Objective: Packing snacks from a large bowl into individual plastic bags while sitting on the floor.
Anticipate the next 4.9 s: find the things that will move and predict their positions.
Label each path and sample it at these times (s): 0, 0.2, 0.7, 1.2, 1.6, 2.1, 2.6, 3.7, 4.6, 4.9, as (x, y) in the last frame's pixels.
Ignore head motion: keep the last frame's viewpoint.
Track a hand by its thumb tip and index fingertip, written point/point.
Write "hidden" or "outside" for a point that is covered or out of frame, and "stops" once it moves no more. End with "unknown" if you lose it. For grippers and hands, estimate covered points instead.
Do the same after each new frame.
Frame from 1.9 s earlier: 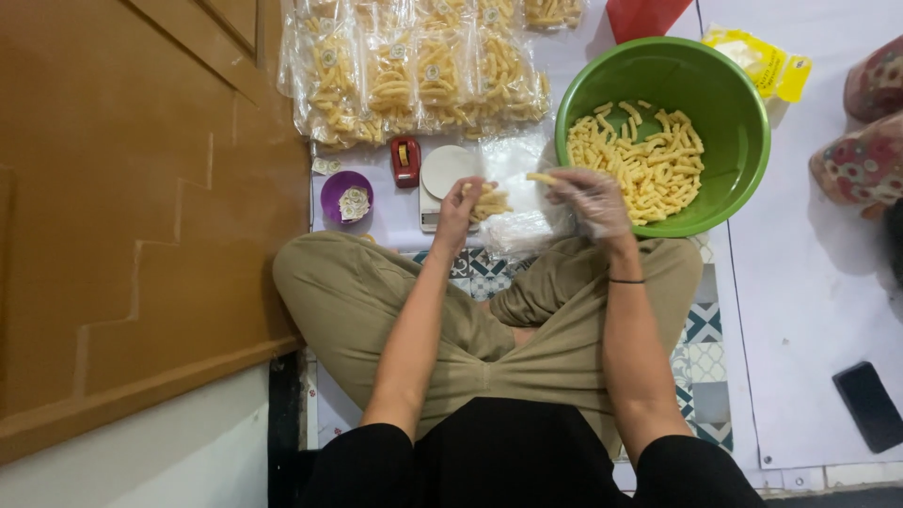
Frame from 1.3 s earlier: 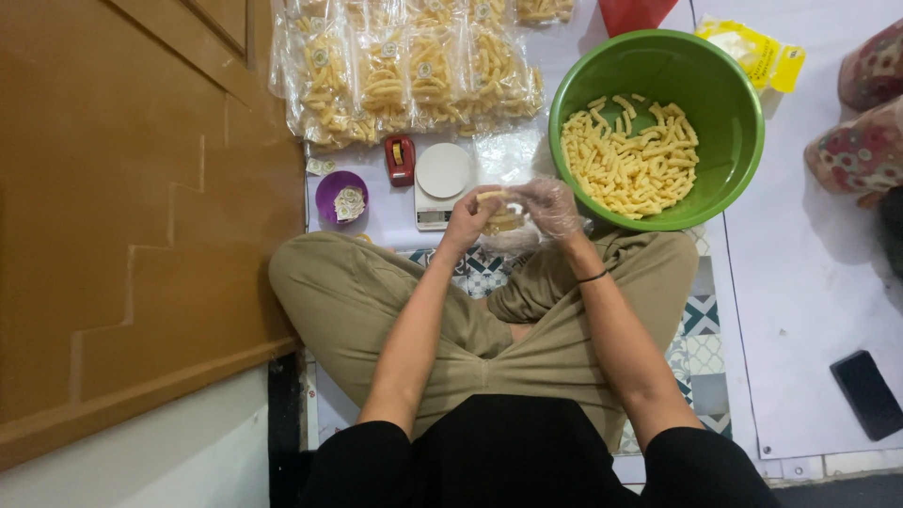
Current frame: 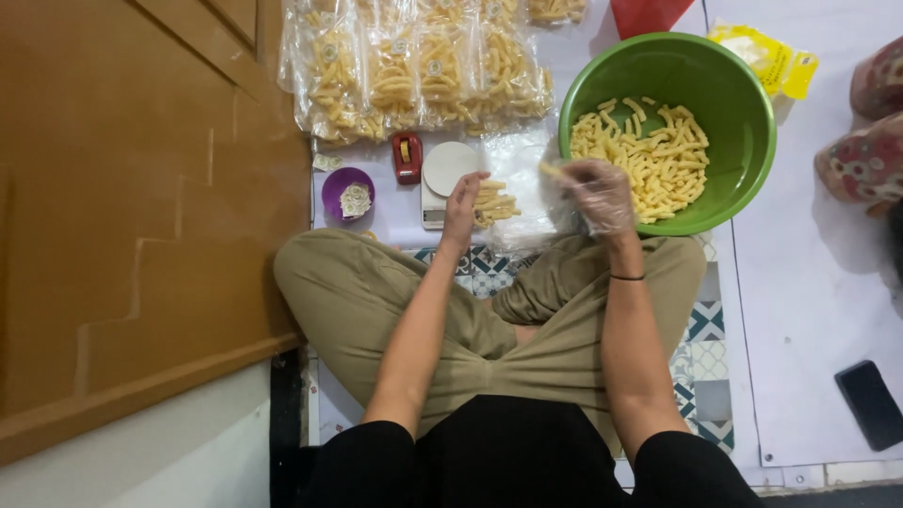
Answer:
yellow snack stick: (555, 172) (532, 183) (494, 194) hidden hidden hidden hidden hidden hidden hidden
left hand: (474, 176)/(485, 173) (481, 180)/(493, 176) (509, 198)/(509, 186) (487, 179)/(493, 173) (477, 176)/(487, 172) (479, 180)/(486, 176) (481, 179)/(488, 175) (509, 198)/(510, 190) (479, 179)/(482, 174) (482, 183)/(486, 178)
right hand: (552, 179)/(557, 170) (540, 187)/(542, 178) (514, 195)/(511, 184) (576, 164)/(578, 155) (632, 171)/(616, 170) (608, 195)/(609, 186) (599, 193)/(603, 186) (506, 195)/(511, 185) (649, 158)/(647, 139) (644, 149)/(655, 138)

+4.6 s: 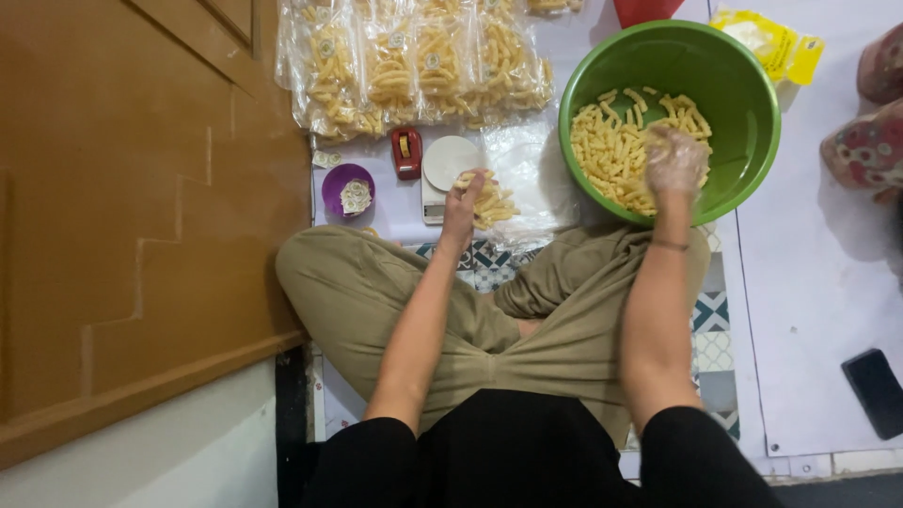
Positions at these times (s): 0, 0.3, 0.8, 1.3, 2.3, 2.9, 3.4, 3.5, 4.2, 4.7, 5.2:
clear plastic bag of snack sticks: (491, 202) (492, 206) (493, 204) (494, 202) (503, 216) stops
left hand: (480, 174)/(484, 169) (484, 178)/(488, 173) (485, 177)/(486, 170) (481, 175)/(485, 170) (509, 190)/(507, 180) (507, 190)/(502, 176) (508, 194)/(504, 181) (506, 190)/(503, 180) (507, 195)/(499, 178) (506, 193)/(492, 170) (509, 190)/(504, 177)
right hand: (653, 151)/(650, 132) (648, 142)/(659, 131) (600, 184)/(600, 165) (604, 164)/(614, 146) (516, 191)/(513, 175) (515, 192)/(510, 178) (511, 188)/(517, 176) (505, 185)/(516, 198) (522, 183)/(516, 171) (510, 186)/(516, 172) (506, 184)/(506, 177)

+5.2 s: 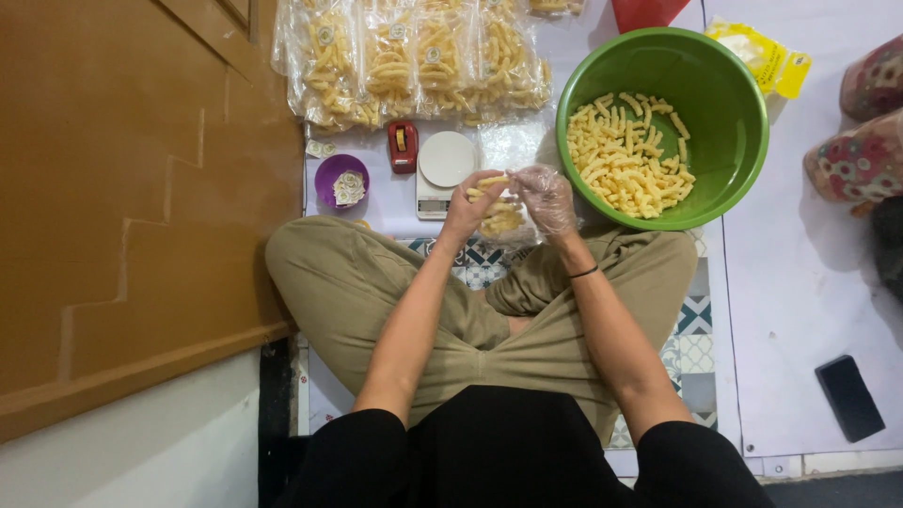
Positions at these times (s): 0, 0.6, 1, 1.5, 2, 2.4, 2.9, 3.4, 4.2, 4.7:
curved yellow snack stick: hidden hidden hidden (616, 153) (524, 170) (514, 161) (498, 173) (493, 179) hidden hidden
left hand: (508, 185)/(503, 172) (481, 169)/(477, 161) (479, 171)/(479, 162) (483, 171)/(490, 163) (487, 174)/(494, 165) (484, 172)/(490, 163) (504, 179)/(502, 170) (507, 187)/(505, 181) (474, 167)/(478, 161) (479, 173)/(483, 168)
right hand: (506, 180)/(506, 172) (562, 160)/(569, 151) (616, 187)/(616, 173) (633, 146)/(640, 134) (532, 172)/(538, 163) (537, 161)/(545, 159) (513, 179)/(524, 170) (510, 178)/(516, 178) (588, 183)/(593, 155) (597, 186)/(597, 172)

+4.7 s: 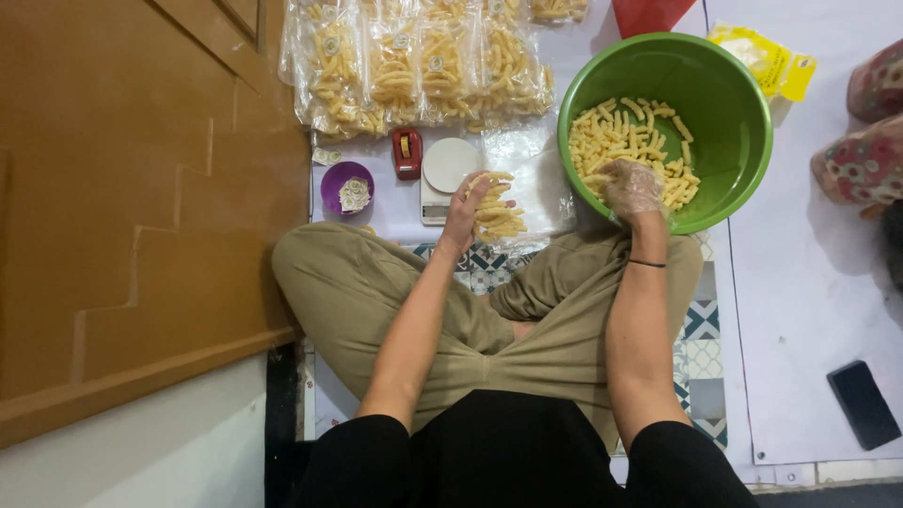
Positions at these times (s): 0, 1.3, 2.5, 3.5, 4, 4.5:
clear plastic bag of snack sticks: (495, 207) (499, 211) (474, 193) (441, 165) (441, 165) (450, 165)
left hand: (483, 178)/(487, 172) (495, 180)/(500, 171) (458, 159)/(464, 152) (362, 148)/(363, 141) (370, 146)/(371, 140) (440, 205)/(452, 197)
right hand: (602, 190)/(601, 176) (529, 174)/(536, 164) (516, 176)/(550, 133) (511, 171)/(539, 146) (528, 167)/(527, 164) (489, 183)/(482, 182)

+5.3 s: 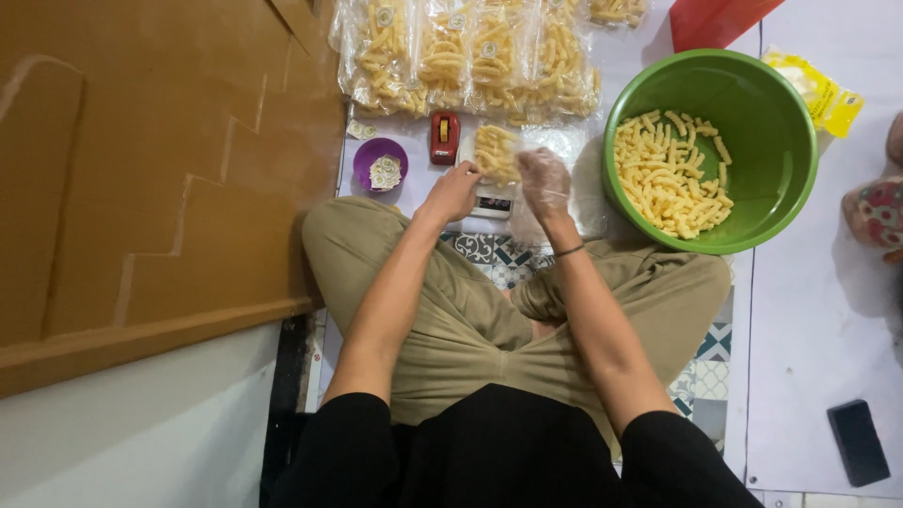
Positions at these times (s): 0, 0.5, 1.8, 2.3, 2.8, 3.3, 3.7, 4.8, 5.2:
left hand: (470, 192)/(479, 182) (464, 188)/(474, 191) (470, 193)/(489, 179) (470, 189)/(483, 179) (445, 160)/(457, 157) (465, 178)/(481, 184) (471, 192)/(490, 184) (478, 196)/(495, 188) (487, 203)/(500, 181)
right hand: (521, 163)/(516, 159) (586, 162)/(586, 157) (508, 197)/(506, 168) (544, 180)/(537, 161) (640, 162)/(658, 146) (534, 189)/(531, 179) (501, 179)/(509, 152) (515, 154)/(504, 145) (521, 144)/(516, 139)

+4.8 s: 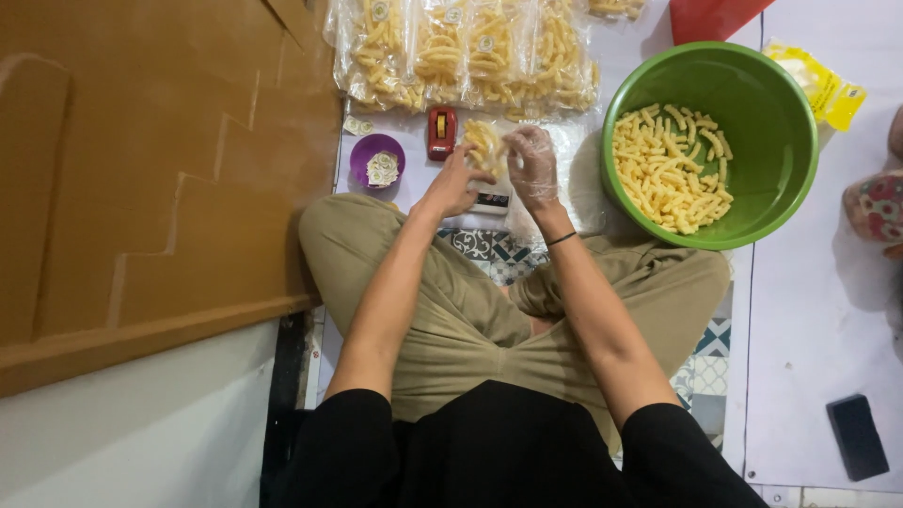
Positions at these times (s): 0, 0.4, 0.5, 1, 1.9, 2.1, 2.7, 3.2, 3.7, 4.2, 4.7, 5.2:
left hand: (475, 192)/(492, 184) (484, 199)/(497, 177) (484, 197)/(496, 174) (445, 146)/(458, 140) (470, 189)/(487, 181) (469, 190)/(487, 179) (470, 189)/(489, 168) (470, 170)/(490, 152) (449, 161)/(462, 156) (452, 158)/(460, 150) (478, 156)/(452, 132) (475, 142)/(476, 135)
right hand: (511, 149)/(501, 140) (518, 139)/(513, 134) (538, 143)/(533, 139) (630, 154)/(629, 145) (525, 167)/(513, 157) (517, 164)/(512, 155) (508, 169)/(509, 160) (618, 143)/(622, 146) (590, 163)/(594, 156) (543, 183)/(550, 185) (525, 146)/(528, 148) (530, 159)/(515, 156)

